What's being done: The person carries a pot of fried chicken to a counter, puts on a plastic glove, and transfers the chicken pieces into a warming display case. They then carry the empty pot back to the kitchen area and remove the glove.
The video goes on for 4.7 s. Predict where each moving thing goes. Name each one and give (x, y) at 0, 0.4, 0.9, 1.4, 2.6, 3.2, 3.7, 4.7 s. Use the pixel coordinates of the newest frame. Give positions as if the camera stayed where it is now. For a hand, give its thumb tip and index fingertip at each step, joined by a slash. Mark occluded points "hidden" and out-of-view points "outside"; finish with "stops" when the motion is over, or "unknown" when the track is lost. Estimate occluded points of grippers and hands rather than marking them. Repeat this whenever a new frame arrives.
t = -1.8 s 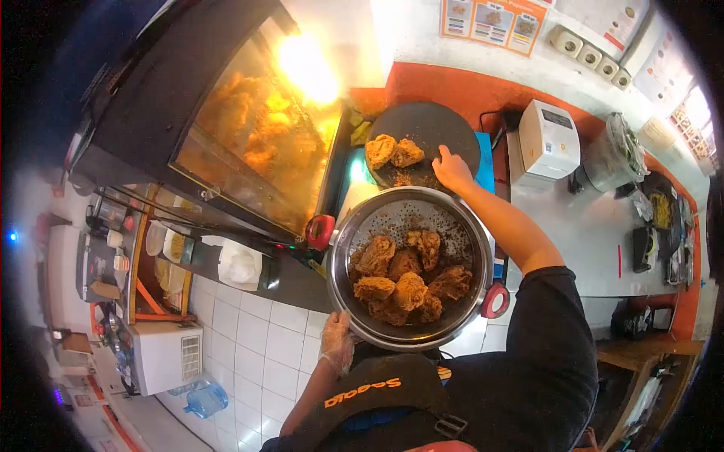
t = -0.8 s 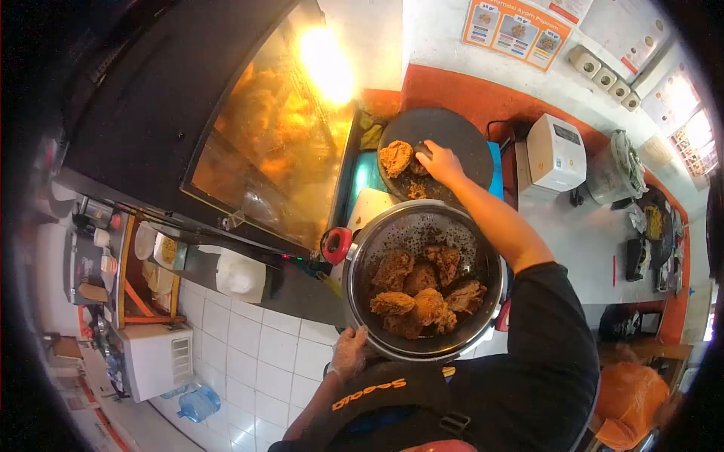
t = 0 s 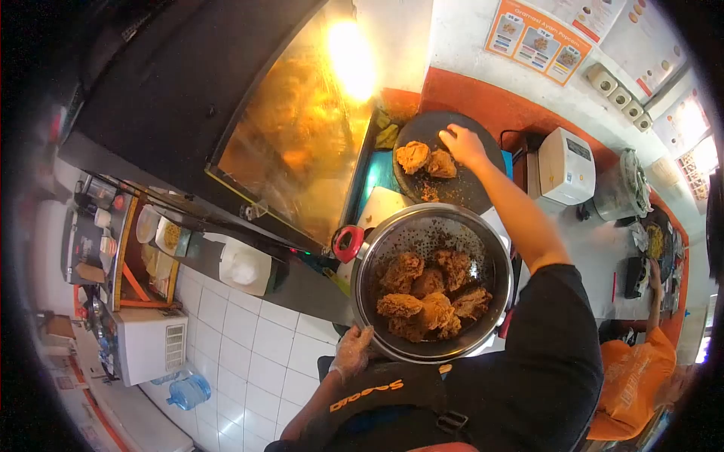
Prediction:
dark stone pestle: (448, 137) (436, 155) (436, 142) (442, 161) (465, 137) (452, 159) (431, 137) (418, 140)
right hand: (439, 141)/(446, 132) (434, 154)/(441, 143) (430, 149)/(436, 143) (440, 154)/(445, 147) (455, 140)/(460, 135) (448, 156)/(454, 147) (428, 138)/(432, 129) (413, 140)/(415, 134)

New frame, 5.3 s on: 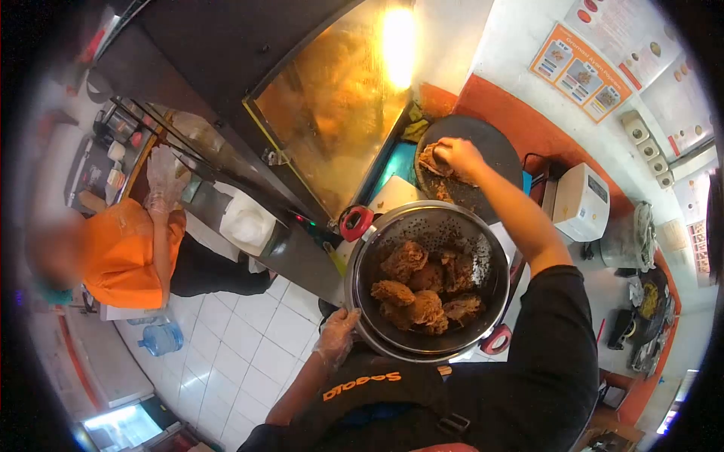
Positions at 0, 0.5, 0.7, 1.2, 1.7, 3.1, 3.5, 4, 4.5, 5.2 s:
dark stone pestle: (439, 154) (447, 140) (447, 151) (454, 144) (455, 167) (499, 203) stops
golden fried chicken piece: (432, 162) (432, 162) (432, 162) (432, 162) (432, 162) (453, 166) (456, 167) (456, 163) (449, 170) (455, 180)
left hand: (358, 309)/(363, 318) (355, 312)/(362, 314) (357, 311)/(363, 315) (357, 308)/(362, 311) (358, 310)/(362, 311) (439, 175)/(470, 144) (442, 178)/(463, 152) (446, 166)/(457, 154) (449, 179)/(451, 157) (449, 190)/(461, 176)
right hand: (438, 150)/(442, 141) (443, 142)/(446, 136) (444, 145)/(448, 140) (447, 146)/(453, 139) (456, 157)/(459, 153) (541, 304)/(550, 290) (541, 334)/(547, 325) (538, 346)/(542, 338) (535, 355)/(538, 348) (527, 357)/(529, 350)

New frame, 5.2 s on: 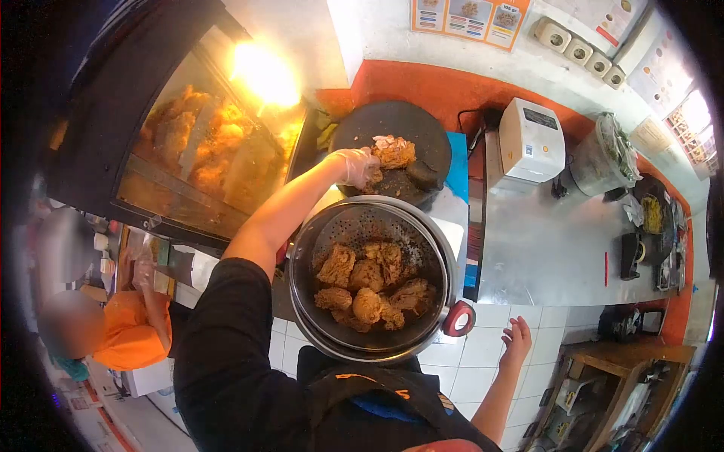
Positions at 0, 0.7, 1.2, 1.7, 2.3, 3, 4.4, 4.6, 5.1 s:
golden fried chicken piece: (369, 171) (275, 182) (200, 306) (210, 281) (214, 277) hidden hidden hidden hidden
brown fried chicken piece: (394, 151) (394, 151) (394, 151) (394, 151) (398, 151) (397, 155) (374, 156) (367, 152) (367, 152)
left hand: (362, 183)/(374, 165) (241, 178)/(280, 145) (190, 302)/(192, 286) (197, 278)/(192, 267) (375, 162)/(373, 142) (408, 156)/(397, 134) (382, 173)/(373, 128) (395, 168)/(365, 134) (388, 165)/(379, 145)
right hand: (515, 326)/(518, 317) (515, 313)/(519, 303) (506, 307)/(510, 296) (500, 332)/(507, 321) (504, 358)/(509, 349) (515, 355)/(518, 350) (512, 360)/(515, 354) (511, 359)/(515, 353) (515, 348)/(518, 342)

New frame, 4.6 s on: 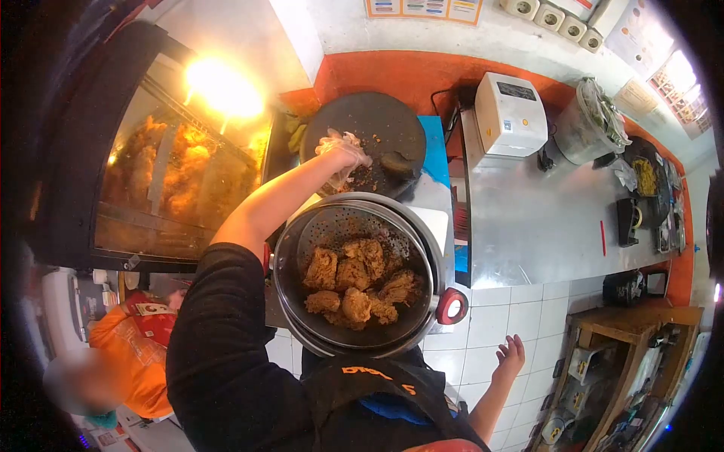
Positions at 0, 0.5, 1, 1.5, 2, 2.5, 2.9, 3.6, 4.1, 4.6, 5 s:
brown fried chicken piece: (342, 148) (342, 148) (360, 152) (332, 120) (272, 204) (188, 325) (200, 297) hidden hidden hidden hidden
sliding glass door of the warming case: hidden hidden hidden hidden hidden (94, 313) (94, 313) (94, 313) (94, 313) (94, 313) (73, 274)
left hand: (368, 162)/(334, 132) (361, 161)/(350, 141) (371, 163)/(354, 142) (305, 124)/(337, 102) (194, 251)/(226, 214) (155, 353)/(163, 326) (177, 310)/(181, 294) (217, 324)/(208, 305) (127, 290)/(123, 285) (109, 254)/(107, 251) (104, 255)/(100, 261)
right hand: (511, 342)/(515, 335) (514, 332)/(517, 324) (513, 329)/(516, 322) (515, 325)/(518, 317) (499, 300)/(503, 289) (488, 298)/(488, 285) (474, 322)/(480, 308) (458, 333)/(467, 319) (433, 334)/(426, 329) (431, 362)/(433, 348) (344, 352)/(347, 342)

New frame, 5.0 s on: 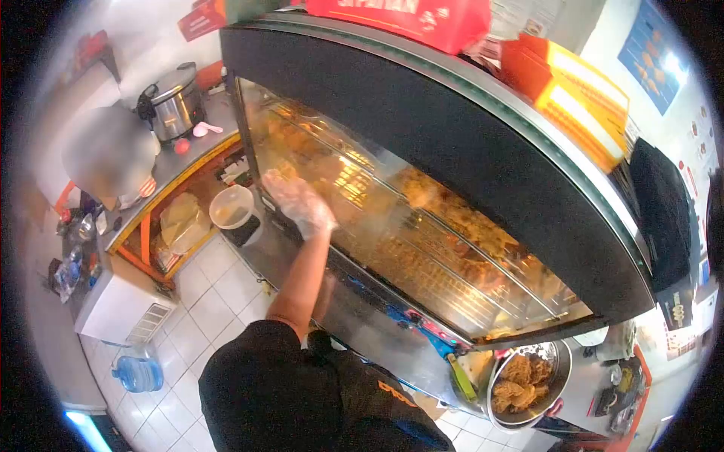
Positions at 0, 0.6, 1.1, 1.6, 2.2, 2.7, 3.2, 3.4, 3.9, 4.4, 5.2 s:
steel pot with colander insert and red handles: (528, 382) (528, 382) (528, 382) (528, 382) (528, 382) (528, 382) (528, 382) (528, 382) (528, 382) (525, 382) (456, 441)
sliding glass door of the warming case: (296, 160) (291, 169) (362, 206) (508, 281) stops
left hand: (298, 182)/(270, 174) (272, 153)/(251, 142) (328, 204)/(300, 178) (306, 201)/(314, 192) (311, 179)/(312, 178) (369, 199)/(379, 200) (370, 214)/(381, 217) (332, 215)/(337, 218) (448, 381)/(450, 377) (491, 373)/(501, 365) (414, 416)/(432, 401)
right hand: (459, 428)/(455, 422) (419, 426)/(414, 420) (370, 416)/(370, 412) (347, 382)/(350, 380) (302, 371)/(308, 369) (296, 382)/(302, 381) (300, 394)/(305, 393) (333, 406)/(338, 403) (528, 428)/(525, 428) (526, 421)/(528, 417) outside

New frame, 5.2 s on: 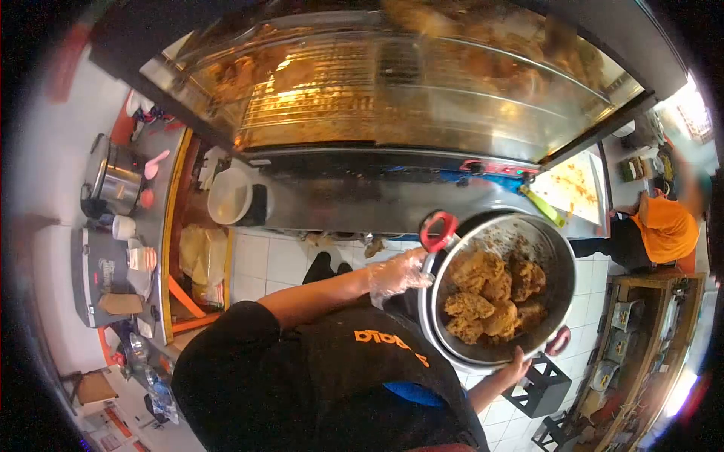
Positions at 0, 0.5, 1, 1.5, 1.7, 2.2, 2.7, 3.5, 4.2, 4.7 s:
steel pot with colander insert and red handles: (498, 289) (304, 233) stops
oblong fried chicken piece: (473, 271) (473, 271) (296, 221) (269, 223) (243, 219) (207, 127) (161, 157) stops
dark craggy fried chicken piece: (525, 277) (525, 277) (525, 277) (525, 277) (525, 277) (525, 277) (374, 209) (344, 200) (236, 119) (214, 129)
left hand: (427, 280)/(441, 254) (256, 247)/(260, 220) (289, 215)/(295, 201) (271, 219)/(281, 213) (254, 209)/(262, 195) (235, 122)/(239, 119) (312, 199)/(316, 171) (301, 195)/(301, 197) (237, 114)/(237, 118) (220, 151)/(220, 146)
right hand: (518, 345)/(529, 342) (369, 279)/(376, 273) (359, 283)/(363, 281) (354, 284)/(362, 279) stops

